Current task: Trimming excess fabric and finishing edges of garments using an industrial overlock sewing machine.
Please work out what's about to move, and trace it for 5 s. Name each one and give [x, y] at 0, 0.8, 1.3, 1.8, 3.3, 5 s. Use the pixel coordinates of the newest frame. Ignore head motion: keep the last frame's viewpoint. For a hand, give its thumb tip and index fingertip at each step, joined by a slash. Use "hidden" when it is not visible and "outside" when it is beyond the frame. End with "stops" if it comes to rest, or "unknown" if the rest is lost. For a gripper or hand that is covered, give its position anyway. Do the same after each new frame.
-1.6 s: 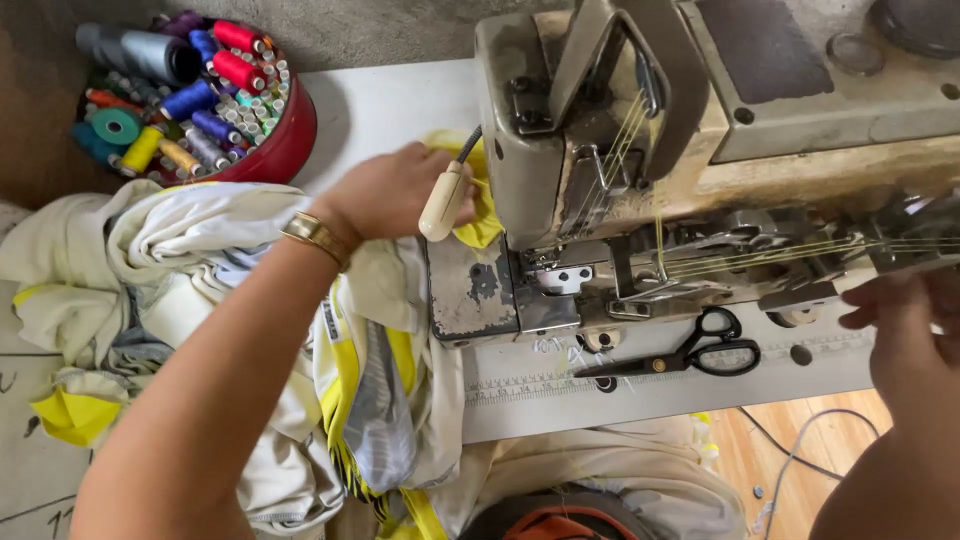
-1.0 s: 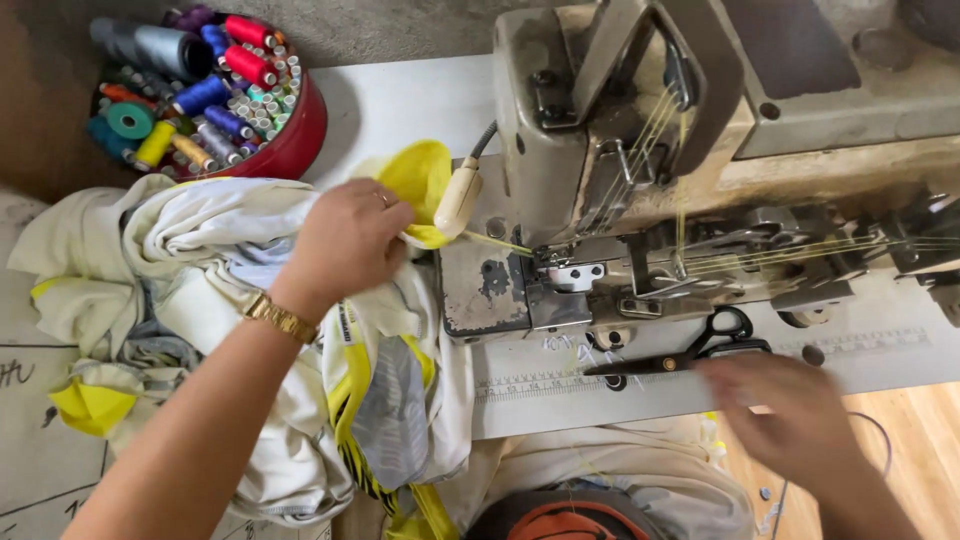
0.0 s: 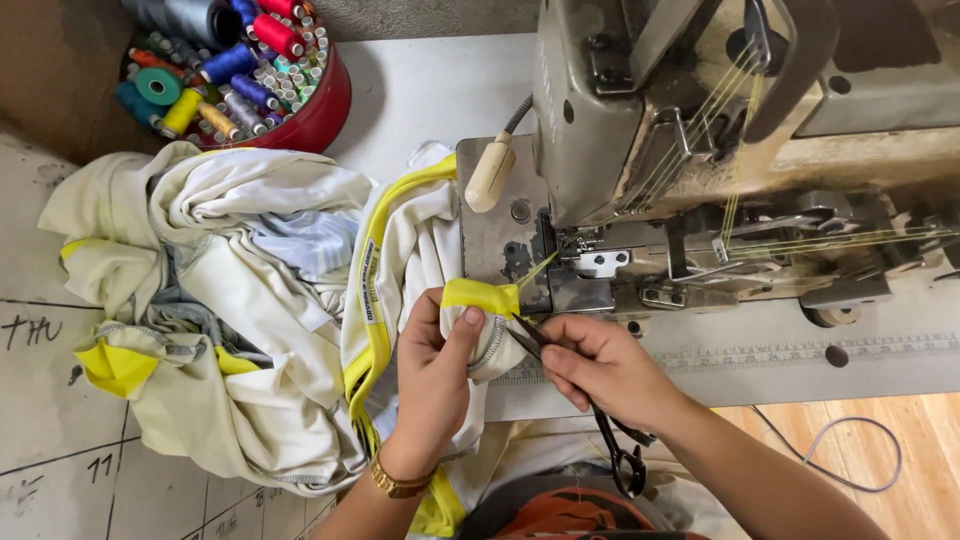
black scissors: [591, 402] [596, 384] [595, 360] [597, 358] [728, 362] [716, 359]
white shirt with yellow trim: [402, 285] [399, 283] [398, 285] [400, 286] [358, 338] [260, 329]
left hand: [475, 308]/[476, 298] [457, 318]/[465, 308] [461, 323]/[469, 308] [466, 324]/[474, 314] [249, 350]/[257, 341] [68, 89]/[9, 37]
right hand: [544, 353]/[541, 362] [573, 323]/[544, 331] [552, 357]/[555, 343] [547, 356]/[558, 340] [605, 382]/[632, 367] [514, 379]/[503, 355]

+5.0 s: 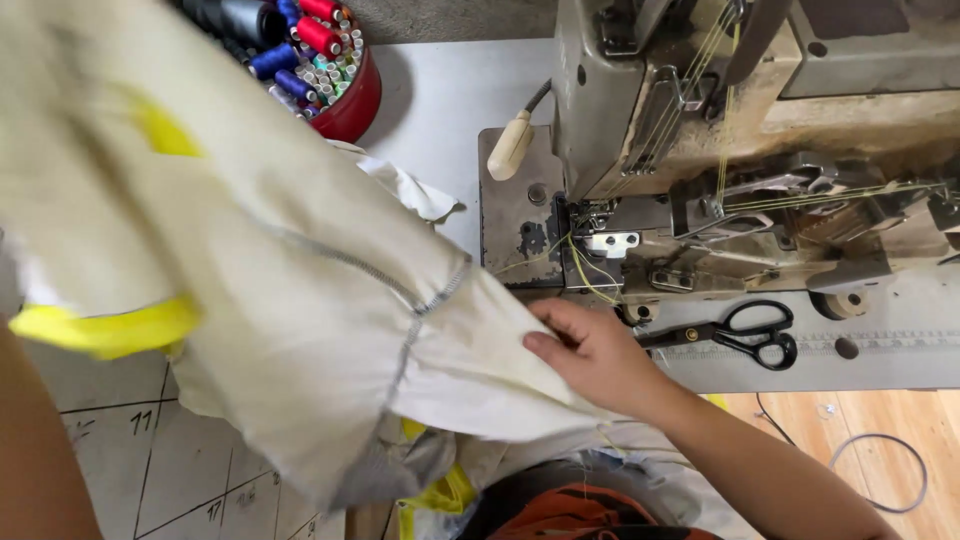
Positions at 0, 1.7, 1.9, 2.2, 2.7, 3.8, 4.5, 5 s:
white shirt with yellow trim: [300, 285] [305, 265] [356, 208] [320, 270] [318, 279] [315, 276] [311, 287] [307, 294]
right hand: [528, 343]/[518, 321] [644, 375]/[615, 377] [592, 379]/[576, 377] [552, 363]/[548, 334] [523, 395]/[551, 350] [505, 361]/[513, 337] [522, 352]/[525, 356] [531, 362]/[530, 365]

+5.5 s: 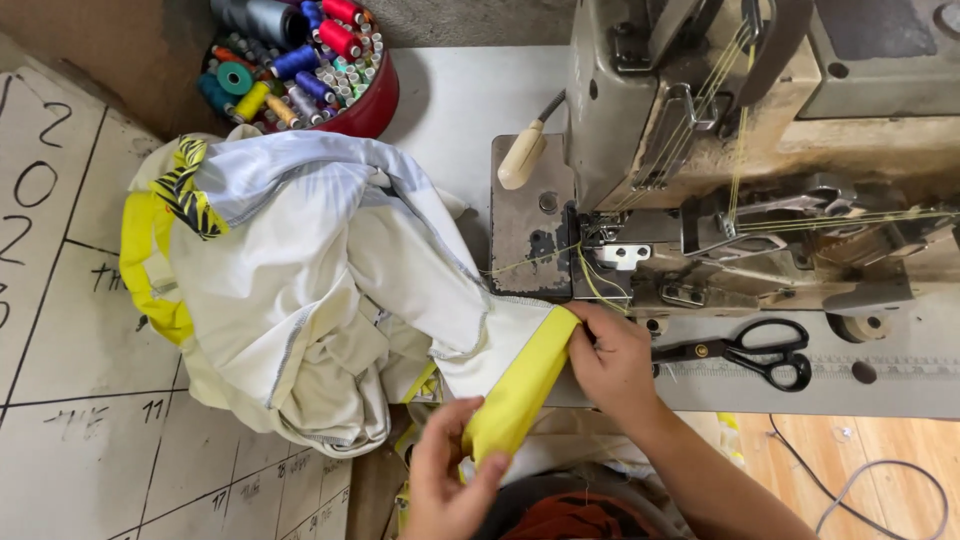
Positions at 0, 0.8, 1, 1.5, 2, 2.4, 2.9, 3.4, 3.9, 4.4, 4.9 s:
white shirt with yellow trim: [322, 278] [305, 272] [310, 270] [327, 263] [332, 248] [334, 231] [331, 233] [336, 221] [335, 232] [323, 238] [325, 237]
left hand: [506, 456]/[484, 416] [323, 450]/[338, 452] [349, 393]/[336, 381] [573, 288]/[567, 265] [565, 210]/[561, 199] [582, 179]/[596, 172] [562, 207]/[561, 189] [600, 296]/[564, 296] [542, 262]/[563, 269] [571, 296]/[544, 290] [564, 259]/[580, 266]
right hand: [573, 325]/[556, 310] [487, 419]/[490, 407] [523, 487]/[504, 475] [606, 406]/[586, 386] [618, 330]/[603, 319] [620, 293]/[606, 285] [617, 282]/[604, 280] [619, 291]/[610, 270] [619, 285]/[607, 283] [605, 322]/[602, 317] [615, 297]/[613, 303]

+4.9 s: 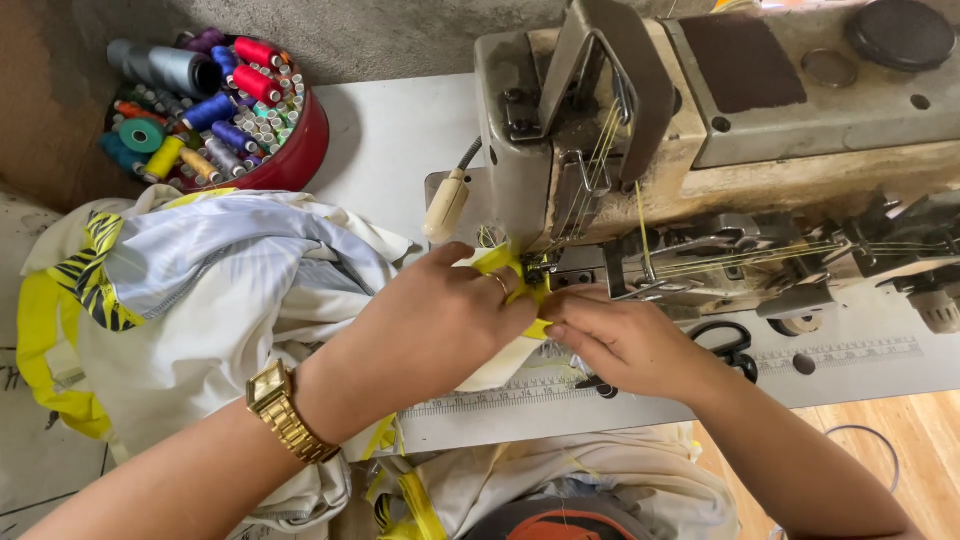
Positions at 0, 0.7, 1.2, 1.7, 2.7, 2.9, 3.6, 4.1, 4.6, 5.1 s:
left hand: [498, 307]/[515, 312] [506, 321]/[502, 290] [479, 348]/[522, 330] [487, 335]/[519, 317] [504, 384]/[485, 361] [502, 339]/[483, 348] [558, 345]/[537, 322] [500, 299]/[497, 309] [497, 272]/[499, 272] [509, 376]/[496, 368]
right hand: [557, 333]/[558, 338] [566, 299]/[549, 291] [578, 360]/[560, 356] [567, 342]/[552, 337] [542, 328]/[536, 327] [542, 352]/[538, 345] [581, 358]/[564, 348] [571, 373]/[556, 369] [543, 335]/[539, 331] [525, 355]/[529, 351]

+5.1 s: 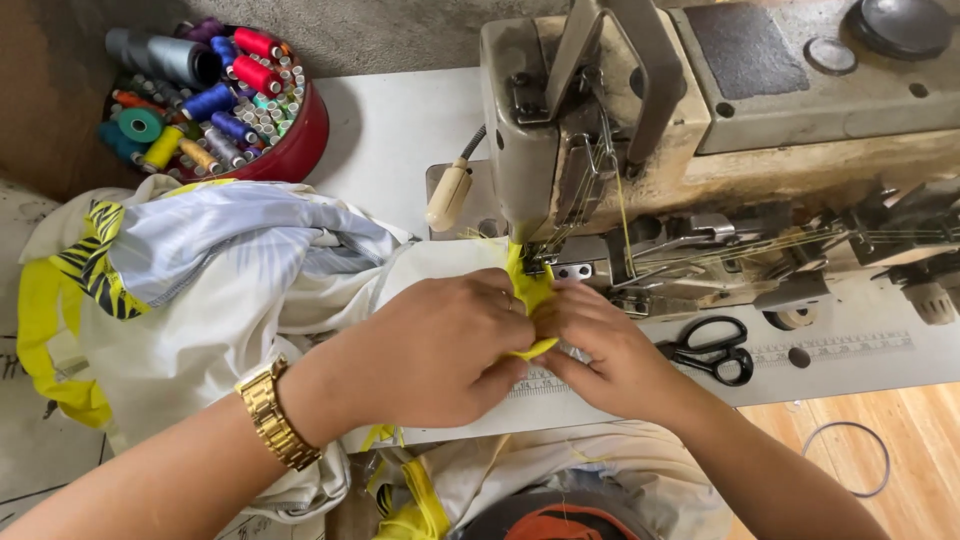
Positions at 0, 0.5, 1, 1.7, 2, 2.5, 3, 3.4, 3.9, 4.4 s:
white shirt with yellow trim: [240, 307] [252, 311] [249, 309] [256, 297] [254, 294] [253, 290] [235, 303] [238, 303] [247, 299] [249, 292]
left hand: [512, 367]/[499, 359] [511, 324]/[503, 329] [554, 373]/[516, 341] [493, 283]/[492, 297] [482, 259]/[491, 271] [458, 334]/[445, 313] [492, 310]/[512, 311] [517, 366]/[499, 376] [531, 304]/[522, 308] [495, 278]/[501, 279]
right hand: [527, 347]/[531, 343] [556, 330]/[545, 334] [548, 347]/[548, 346] [557, 363]/[550, 357] [550, 336]/[544, 331] [541, 311]/[535, 307] [530, 343]/[536, 337] [525, 379]/[534, 368] [565, 376]/[559, 366] [551, 353]/[545, 346]

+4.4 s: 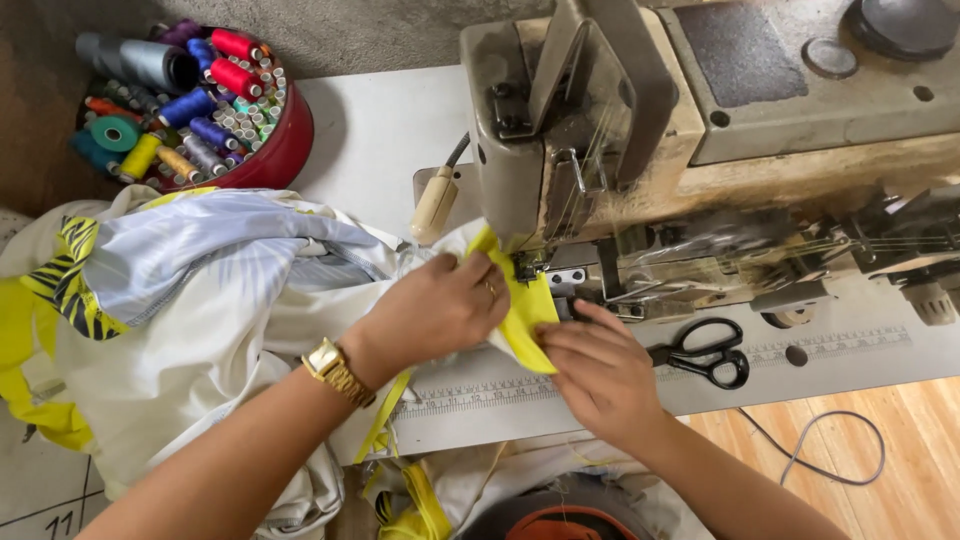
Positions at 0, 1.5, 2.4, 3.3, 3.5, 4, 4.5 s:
black scissors: [678, 354] [678, 354] [678, 354] [678, 354] [678, 354] [693, 353] [698, 351]
left hand: [484, 290]/[490, 291] [539, 345]/[517, 330] [480, 285]/[480, 295] [506, 341]/[499, 344] [498, 327]/[496, 331] [507, 304]/[521, 298] [523, 294]/[516, 299]
right hand: [543, 368]/[537, 360] [550, 370]/[538, 357] [538, 346]/[532, 341] [558, 389]/[549, 378] [553, 371]/[543, 362] [591, 373]/[585, 360] [618, 381]/[600, 374]

